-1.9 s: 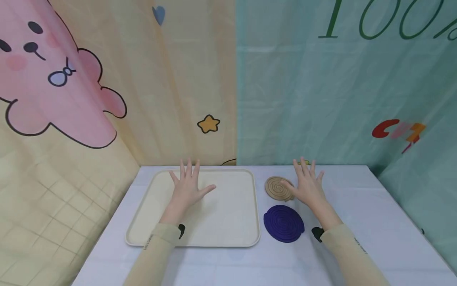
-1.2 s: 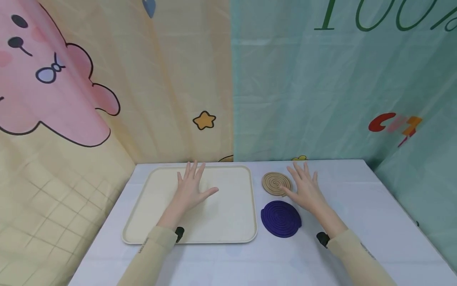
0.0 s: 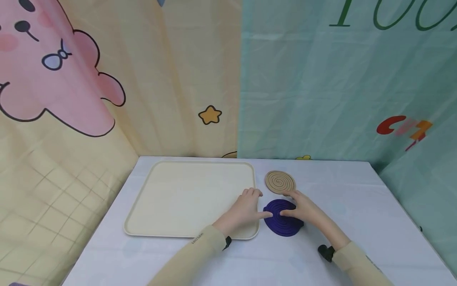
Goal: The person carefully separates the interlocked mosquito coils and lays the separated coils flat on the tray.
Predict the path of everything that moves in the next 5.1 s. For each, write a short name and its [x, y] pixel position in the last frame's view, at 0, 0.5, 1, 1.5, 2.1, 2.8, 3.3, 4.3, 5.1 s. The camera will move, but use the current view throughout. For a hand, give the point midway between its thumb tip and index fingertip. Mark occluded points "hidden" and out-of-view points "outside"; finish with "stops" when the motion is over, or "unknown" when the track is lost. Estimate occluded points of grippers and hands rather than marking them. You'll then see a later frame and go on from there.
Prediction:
purple mosquito coil: [283, 218] [284, 217] [284, 217] [282, 216] [272, 201] [249, 193] [248, 197] [246, 204] [241, 198]
purple mosquito coil: [283, 218] [285, 217] [285, 217] [283, 216] [272, 201] [250, 193] [249, 197] [247, 204] [242, 197]
left hand: [265, 205] [271, 211] [272, 211] [273, 209] [264, 192] [244, 187] [244, 191] [245, 195] [238, 193]
right hand: [280, 205] [284, 209] [286, 207] [283, 206] [275, 192] [258, 189] [263, 188] [259, 191] [257, 202]

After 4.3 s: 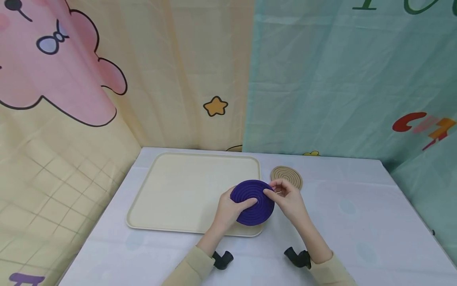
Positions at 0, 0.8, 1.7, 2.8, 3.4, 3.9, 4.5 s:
purple mosquito coil: [252, 203] [246, 195] [244, 196] [244, 198] [248, 204] [249, 216] [249, 210]
purple mosquito coil: [253, 203] [247, 195] [246, 197] [247, 199] [251, 204] [252, 216] [252, 210]
left hand: [251, 193] [244, 190] [241, 190] [241, 192] [242, 193] [246, 204] [243, 200]
right hand: [266, 190] [263, 200] [257, 200] [254, 197] [255, 203] [255, 211] [259, 206]

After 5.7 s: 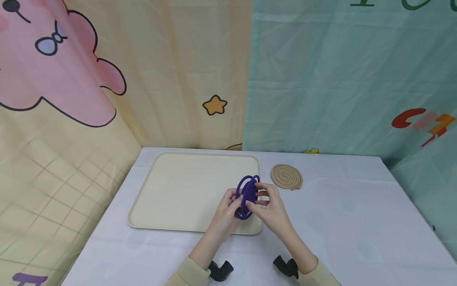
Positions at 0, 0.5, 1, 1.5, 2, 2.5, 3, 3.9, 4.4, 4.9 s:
purple mosquito coil: [245, 198] [246, 200] [248, 201] [249, 201] [248, 205] [249, 207] [249, 207] [243, 204] [231, 200] [229, 199]
purple mosquito coil: [249, 197] [249, 200] [250, 201] [251, 202] [250, 205] [251, 207] [250, 207] [254, 204] [257, 202] [264, 202]
left hand: [243, 196] [245, 197] [246, 202] [248, 203] [245, 205] [246, 199] [248, 198] [240, 193] [222, 185] [220, 187]
right hand: [250, 195] [251, 197] [250, 197] [252, 199] [250, 201] [252, 204] [251, 203] [252, 200] [256, 197] [271, 193]

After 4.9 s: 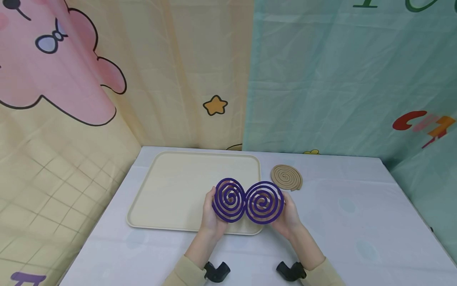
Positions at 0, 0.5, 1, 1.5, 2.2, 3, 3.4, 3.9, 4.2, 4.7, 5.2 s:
purple mosquito coil: [229, 199] [226, 201] [226, 205] [214, 197] [199, 201] [197, 203] [197, 202] [197, 203] [196, 203] [196, 204] [195, 207]
purple mosquito coil: [264, 203] [263, 203] [252, 198] [250, 196] [244, 203] [242, 204] [239, 207] [238, 208] [237, 207] [236, 208] [238, 212]
left hand: [220, 187] [211, 184] [211, 192] [199, 189] [184, 194] [196, 205] [196, 205] unknown
right hand: [271, 193] [271, 190] [261, 190] [259, 189] [251, 194] [249, 195] [249, 197] [241, 213] [241, 211] [243, 208] [285, 177]

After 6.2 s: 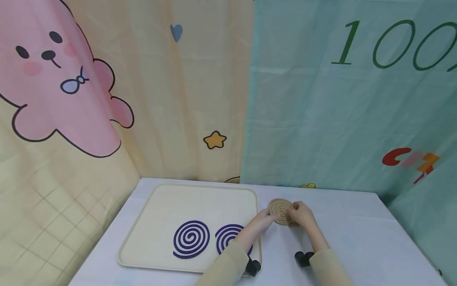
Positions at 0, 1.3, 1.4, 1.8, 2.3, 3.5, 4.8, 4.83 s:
tan double mosquito coil: [281, 211] [257, 210] [255, 208] [251, 202] [250, 210] [248, 220] [246, 230] [246, 230]
left hand: [274, 213] [247, 199] [246, 199] [245, 202] [248, 209] [247, 218] stops
right hand: [292, 207] [269, 215] [267, 215] [257, 217] [265, 211] [260, 218] [255, 224] [255, 225]

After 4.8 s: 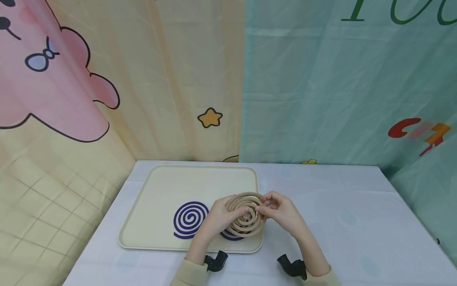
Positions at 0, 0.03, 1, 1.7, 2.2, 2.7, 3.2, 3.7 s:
tan double mosquito coil: [247, 214] [247, 214] [249, 214] [253, 207] [251, 201] [251, 196] [255, 196] [251, 199]
left hand: [247, 203] [247, 204] [249, 205] [241, 192] [241, 190] [245, 191] [251, 195] [246, 192]
right hand: [256, 207] [257, 207] [254, 206] [259, 196] [263, 191] [254, 192] stops

